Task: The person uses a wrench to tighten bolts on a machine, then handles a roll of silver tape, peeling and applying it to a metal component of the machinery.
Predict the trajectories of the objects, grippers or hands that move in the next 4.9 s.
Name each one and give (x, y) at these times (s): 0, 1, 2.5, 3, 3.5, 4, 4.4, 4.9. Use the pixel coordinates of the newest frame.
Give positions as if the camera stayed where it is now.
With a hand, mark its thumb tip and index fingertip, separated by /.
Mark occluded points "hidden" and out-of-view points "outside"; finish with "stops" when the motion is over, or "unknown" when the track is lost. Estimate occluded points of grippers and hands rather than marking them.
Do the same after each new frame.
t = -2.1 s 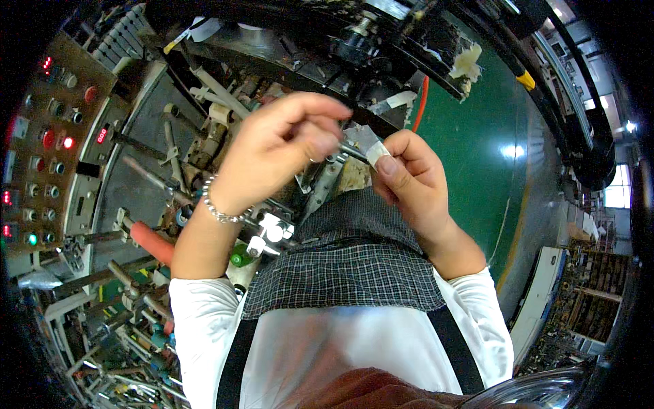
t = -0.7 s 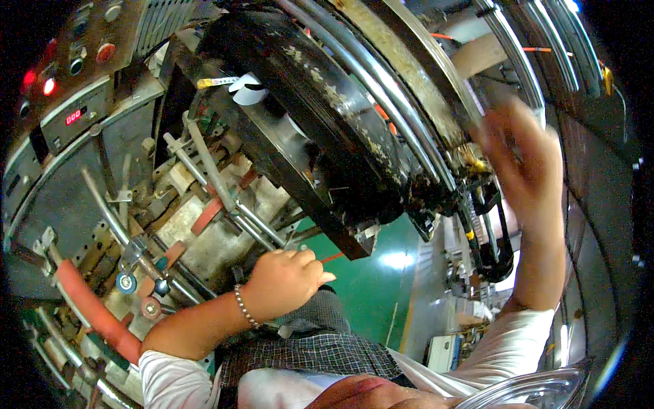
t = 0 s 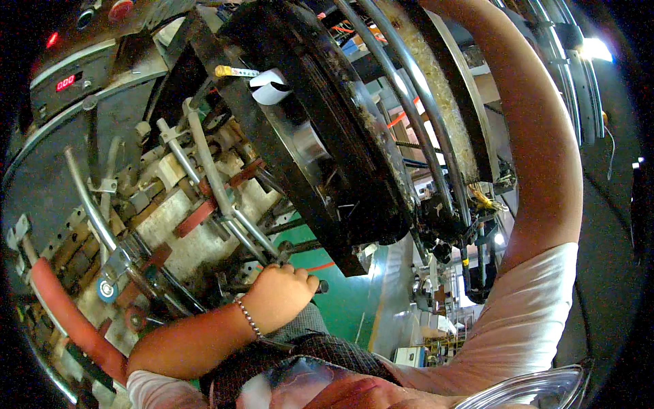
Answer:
left hand: (304, 294)/(301, 284) (300, 289)/(290, 284) (291, 283)/(284, 280) (285, 283)/(282, 280) (289, 280)/(278, 278) stops
right hand: outside (469, 72)/(464, 67) (480, 105)/(475, 98) (492, 125)/(484, 119) (495, 162)/(488, 152) (497, 153)/(486, 140) (503, 171)/(493, 160) (505, 205)/(497, 192)

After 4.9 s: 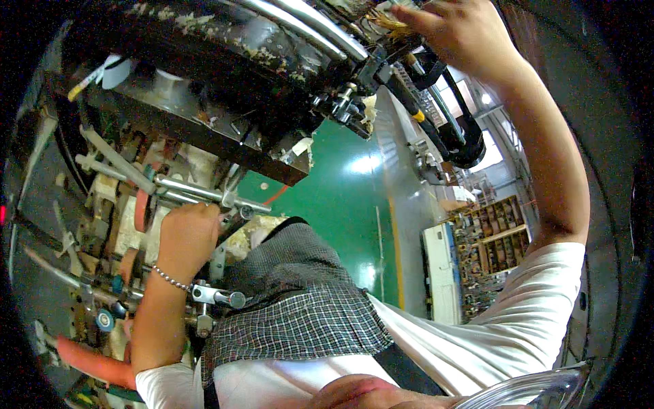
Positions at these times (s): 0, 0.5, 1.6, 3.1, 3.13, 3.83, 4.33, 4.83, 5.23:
small scraper blade with taped handle: hidden (392, 173) (355, 178) hidden hidden hidden hidden hidden hidden
left hand: (216, 218)/(207, 221) (259, 195)/(224, 197) (365, 216)/(352, 205) (175, 92)/(131, 75) (178, 92)/(133, 76) (104, 84)/(97, 73) (110, 92)/(105, 67) (188, 101)/(146, 79) (190, 102)/(153, 82)
right hand: (429, 22)/(407, 9) (394, 187)/(391, 155) (363, 180)/(353, 191) (318, 201)/(329, 198) (319, 203)/(330, 200) (313, 217)/(319, 215) (301, 225)/(309, 219) stops

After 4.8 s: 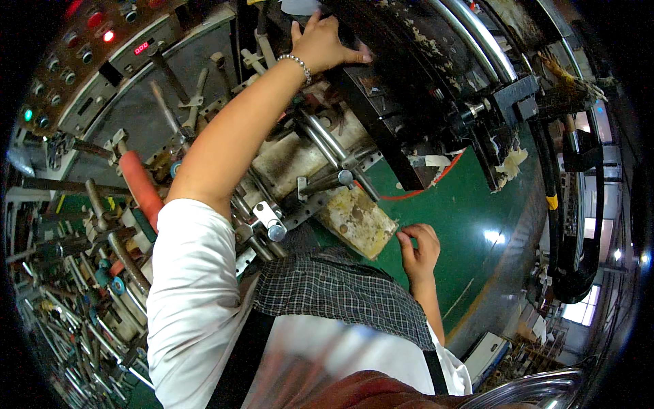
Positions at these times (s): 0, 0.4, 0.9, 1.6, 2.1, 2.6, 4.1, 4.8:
strip of silver foil tape with white backing: (299, 6) (299, 6) (291, 24) (276, 63) (324, 244) (335, 243) (304, 187) (331, 178)
left hand: (362, 61)/(332, 23) (364, 64)/(338, 30) (334, 43)/(317, 13) (243, 72)/(236, 57) (326, 240)/(301, 220) (340, 242)/(329, 217) (237, 193)/(247, 137) (270, 192)/(270, 167)
right hand: (397, 233)/(405, 234) (396, 234)/(404, 234) (395, 232)/(401, 232) (384, 233)/(393, 226) (369, 256)/(379, 180) (376, 263)/(389, 190) (342, 204)/(339, 137) (428, 259)/(443, 184)

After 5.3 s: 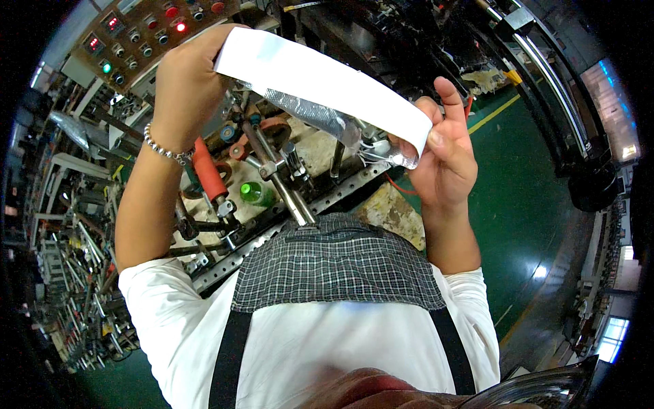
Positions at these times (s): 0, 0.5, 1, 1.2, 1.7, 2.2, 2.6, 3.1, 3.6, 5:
strip of silver foil tape with white backing: (325, 90) (331, 90) (320, 76) (314, 74) (333, 86) (377, 109) (380, 135) (379, 127) (362, 143) (359, 164)
left hand: (236, 55)/(244, 29) (236, 43)/(243, 21) (229, 43)/(241, 19) (208, 41)/(225, 18) (193, 61)/(192, 58) (358, 125)/(365, 100) (373, 149)/(357, 146) (376, 156)/(379, 137) (366, 155)/(376, 145) (355, 188)/(336, 179)
right hand: (438, 138)/(434, 76) (447, 134)/(436, 70) (427, 112)/(415, 62) (410, 108)/(399, 71) (436, 131)/(439, 90) (412, 117)/(396, 85) (387, 145)/(400, 97) (388, 134)/(406, 110) (375, 146)/(379, 122) (409, 88)/(386, 98)

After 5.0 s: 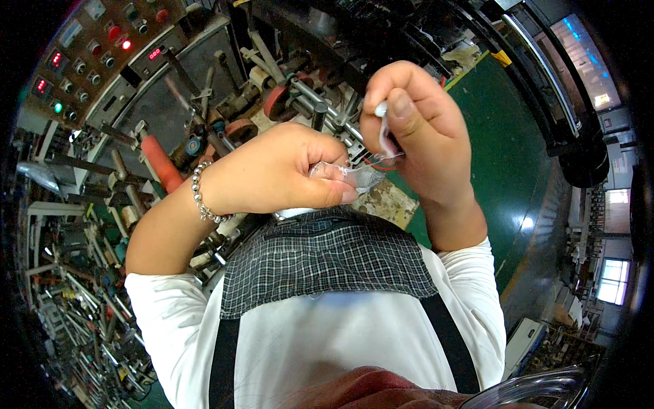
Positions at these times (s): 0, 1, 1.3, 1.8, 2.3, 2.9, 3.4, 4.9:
strip of silver foil tape with white backing: (347, 179) (284, 202) (281, 172) (283, 196) (279, 187) (266, 196) (258, 172) (218, 82)
left hand: (344, 199)/(321, 192) (282, 203)/(266, 194) (278, 191)/(262, 175) (286, 214)/(265, 195) (278, 207)/(254, 192) (257, 217)/(235, 199) (229, 190)/(228, 189) (162, 40)/(193, 39)
right hand: (401, 89)/(372, 101) (381, 79)/(396, 81) (305, 161)/(300, 142) (286, 190)/(295, 186) (293, 170)/(299, 172) (277, 187)/(282, 181) (282, 201)/(292, 177) (230, 106)/(237, 71)

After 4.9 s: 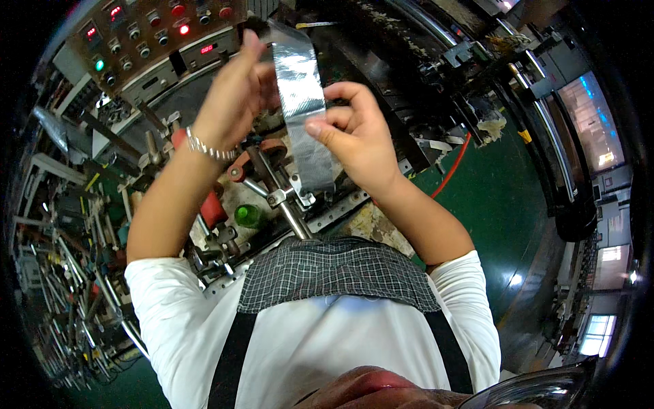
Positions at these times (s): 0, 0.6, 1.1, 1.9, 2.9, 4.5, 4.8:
strip of silver foil tape with white backing: (301, 102) (332, 113) (310, 100) (308, 46) hidden hidden hidden
roll of silver tape with yellow core: hidden hidden hidden hidden (375, 68) (315, 134) (290, 97)
left hand: (260, 41)/(278, 51) (328, 121)/(329, 100) (315, 84)/(312, 81) (305, 48)/(300, 42) (361, 59)/(363, 48) (275, 140)/(318, 107) (235, 84)/(267, 45)
right hand: (309, 128)/(319, 97) (352, 80)/(347, 79) (308, 118)/(308, 92) (344, 114)/(341, 94) (357, 89)/(377, 85) (388, 152)/(346, 124) (405, 179)/(390, 185)

